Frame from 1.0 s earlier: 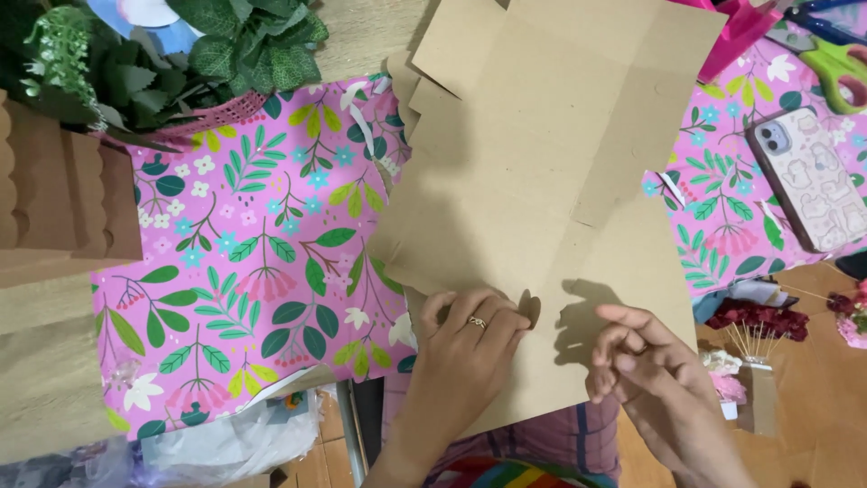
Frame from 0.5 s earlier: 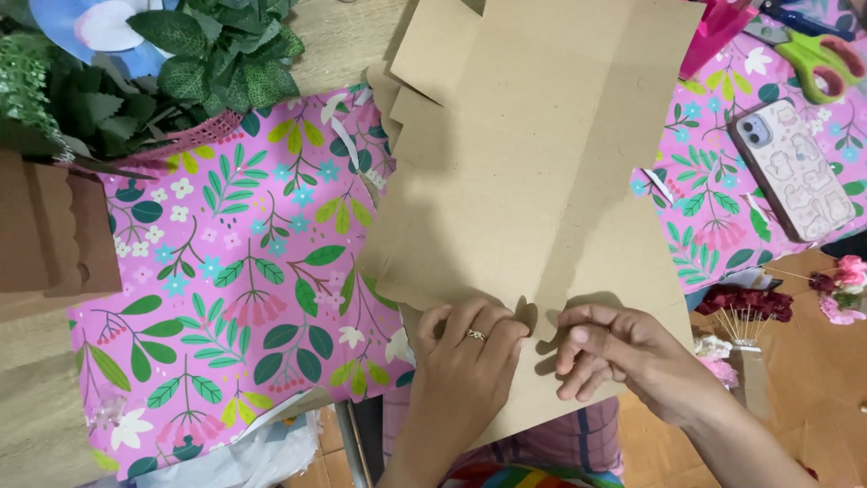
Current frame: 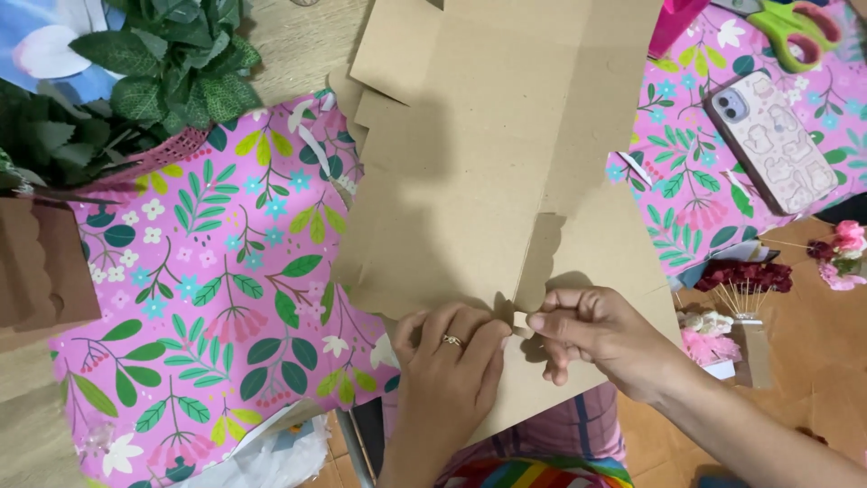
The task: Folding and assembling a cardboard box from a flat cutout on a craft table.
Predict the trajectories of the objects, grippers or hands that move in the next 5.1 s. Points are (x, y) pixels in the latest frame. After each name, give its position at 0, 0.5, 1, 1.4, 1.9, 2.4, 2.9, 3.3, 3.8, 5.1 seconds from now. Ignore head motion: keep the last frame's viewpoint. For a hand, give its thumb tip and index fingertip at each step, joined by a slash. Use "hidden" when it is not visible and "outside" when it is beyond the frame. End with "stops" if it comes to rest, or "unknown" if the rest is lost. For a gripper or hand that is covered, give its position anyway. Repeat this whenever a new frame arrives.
brown cardboard box cutout: (485, 149) (494, 151) (494, 154) (498, 157) (496, 158) (501, 159) (503, 162) (497, 156) (473, 158) (416, 299)
left hand: (496, 336)/(501, 342) (503, 340)/(508, 348) (492, 345)/(514, 339) (496, 344)/(515, 343) (507, 344)/(509, 349) (505, 341)/(509, 352) (504, 351)/(504, 362) (467, 373)/(485, 349) (450, 375)/(477, 348) (560, 329)/(561, 354)
right hand: (530, 323)/(547, 340) (530, 327)/(546, 344) (532, 329)/(542, 343) (531, 336)/(534, 353) (534, 339)/(534, 349) (529, 339)/(533, 359) (526, 338)/(529, 352) (522, 340)/(545, 351) (647, 282)/(654, 289) (656, 301)/(640, 289)

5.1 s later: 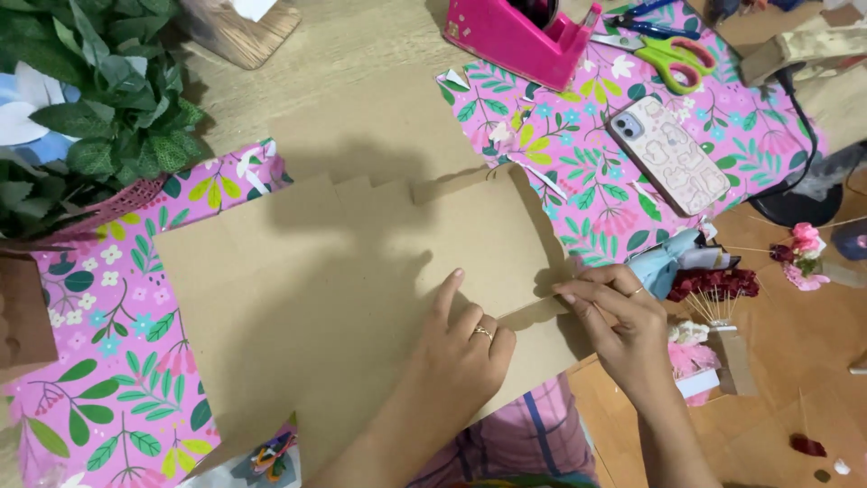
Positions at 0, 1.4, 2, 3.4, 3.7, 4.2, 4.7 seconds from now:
brown cardboard box cutout: (355, 309) (375, 314) (373, 305) (367, 315) (363, 318) (366, 322) (366, 335)
left hand: (480, 324)/(486, 348) (551, 279)/(554, 280) (550, 295)/(548, 292) (559, 297)/(550, 296) (558, 298)/(551, 300) (556, 302)/(552, 303) (557, 292)/(554, 294)
right hand: (574, 296)/(560, 286) (568, 299)/(558, 305) (565, 296)/(562, 311) (569, 307)/(567, 311) (569, 309)/(565, 322) (563, 298)/(561, 318) (567, 296)/(568, 291)

